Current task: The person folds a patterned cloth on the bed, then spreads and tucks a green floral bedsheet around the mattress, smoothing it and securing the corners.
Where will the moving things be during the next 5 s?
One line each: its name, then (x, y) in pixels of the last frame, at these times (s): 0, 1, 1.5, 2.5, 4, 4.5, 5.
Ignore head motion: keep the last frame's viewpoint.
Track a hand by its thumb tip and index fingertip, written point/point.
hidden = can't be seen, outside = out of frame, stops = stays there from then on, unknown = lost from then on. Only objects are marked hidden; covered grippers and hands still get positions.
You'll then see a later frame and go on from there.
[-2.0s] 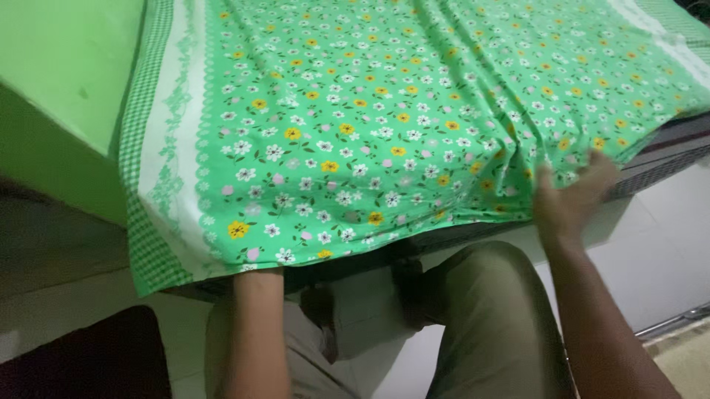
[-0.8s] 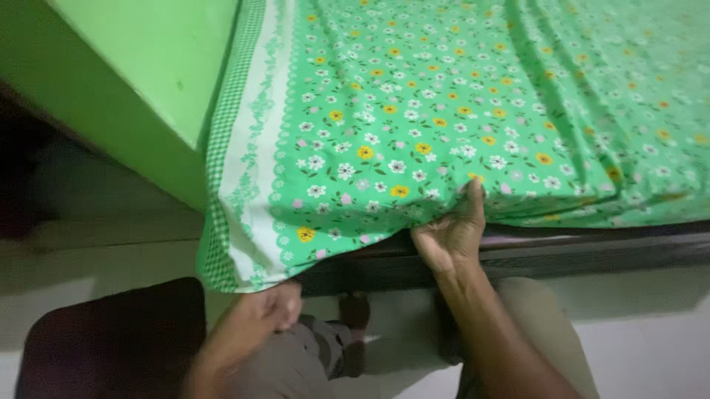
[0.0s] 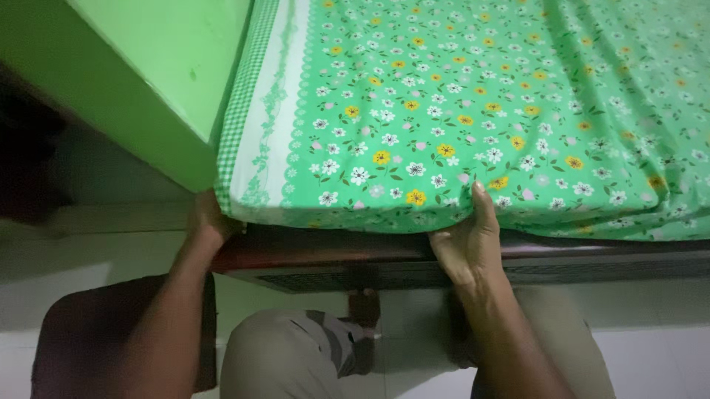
green floral bedsheet: (455, 116) (453, 125) (465, 127) (495, 107) (520, 107) (508, 103) (499, 105)
left hand: (247, 221)/(233, 193) (245, 180)/(250, 170) (244, 182)/(251, 175) (216, 208)/(211, 207) (310, 228)/(344, 172) (339, 237)/(342, 179) (322, 193)/(323, 180)
right hand: (477, 188)/(456, 169) (342, 233)/(316, 238) (272, 353)/(280, 368) (453, 237)/(464, 232) (548, 201)/(546, 178) (524, 233)/(531, 192) (513, 217)/(516, 192)

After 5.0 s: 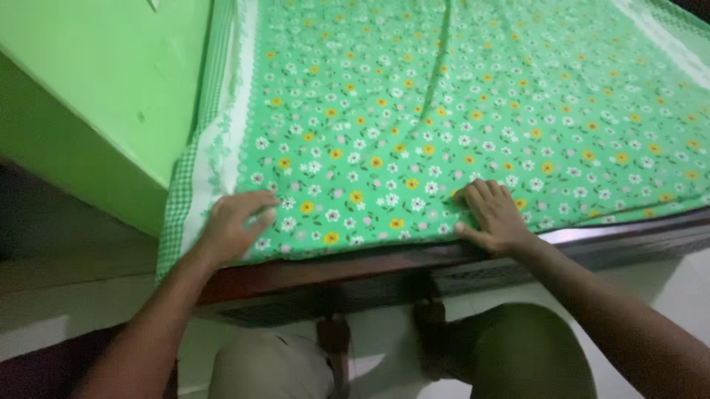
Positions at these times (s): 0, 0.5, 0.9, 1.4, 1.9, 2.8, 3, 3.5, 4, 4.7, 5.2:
green floral bedsheet: (433, 122) (440, 121) (435, 120) (439, 114) (456, 122) (447, 120) (443, 118) (447, 118) (456, 125) (453, 136) (443, 127)
left hand: (273, 217)/(276, 202) (187, 194)/(180, 199) (183, 191)/(174, 200) (221, 141)/(203, 143) (211, 147)/(207, 150) (179, 215)/(174, 224) (165, 230)/(163, 242) (173, 231)/(166, 242) (325, 237)/(310, 190) (337, 283)/(336, 214) (317, 267)/(321, 225)
right hand: (454, 226)/(460, 201) (447, 195)/(456, 203) (406, 214)/(415, 215) (408, 215)/(421, 218) (444, 203)/(454, 197) (518, 201)/(531, 210) (628, 210)/(629, 215) (630, 219)/(618, 225) (448, 238)/(444, 201) (386, 269)/(370, 211) (387, 313)/(364, 252)

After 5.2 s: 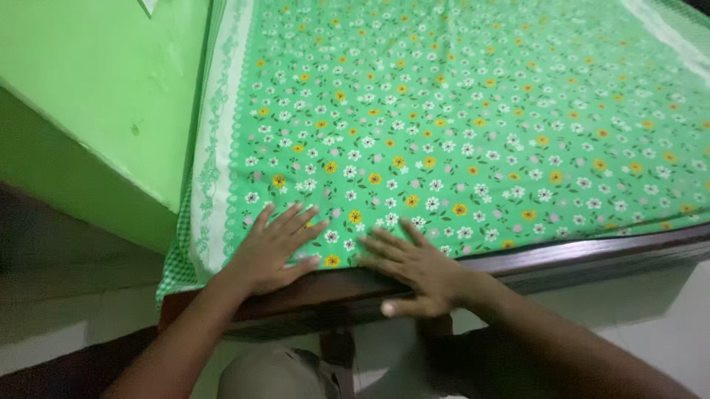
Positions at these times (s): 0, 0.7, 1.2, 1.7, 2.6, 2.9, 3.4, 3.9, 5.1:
green floral bedsheet: (438, 127) (437, 120) (433, 133) (428, 130) (423, 126) (425, 128) (407, 127) (407, 130) (411, 133)
left hand: (317, 260)/(321, 220) (194, 225)/(184, 244) (397, 178)/(385, 140) (189, 144)/(185, 164) (186, 185)/(174, 204) (182, 208)/(178, 222) (175, 229)/(181, 243) (179, 257)/(181, 253) (163, 264)/(162, 259)
right hand: (383, 303)/(362, 246) (429, 225)/(439, 224) (416, 163)/(446, 126) (391, 168)/(407, 135) stops

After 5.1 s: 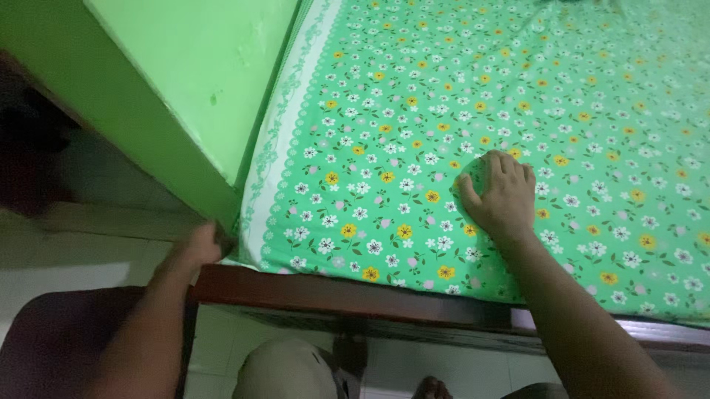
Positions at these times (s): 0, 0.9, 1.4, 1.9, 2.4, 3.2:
green floral bedsheet: (488, 150) (485, 156) (486, 154) (502, 139) (498, 128) (463, 98)
left hand: (221, 238)/(220, 233) (241, 189)/(250, 200) (231, 178)/(260, 193) (314, 193)/(287, 165) (402, 97)/(389, 70) (318, 91)/(307, 68)
right hand: (464, 178)/(487, 155) (462, 179)/(485, 157) (459, 183)/(484, 158) (386, 235)/(385, 188) (496, 139)/(494, 118) (359, 107)/(380, 86)

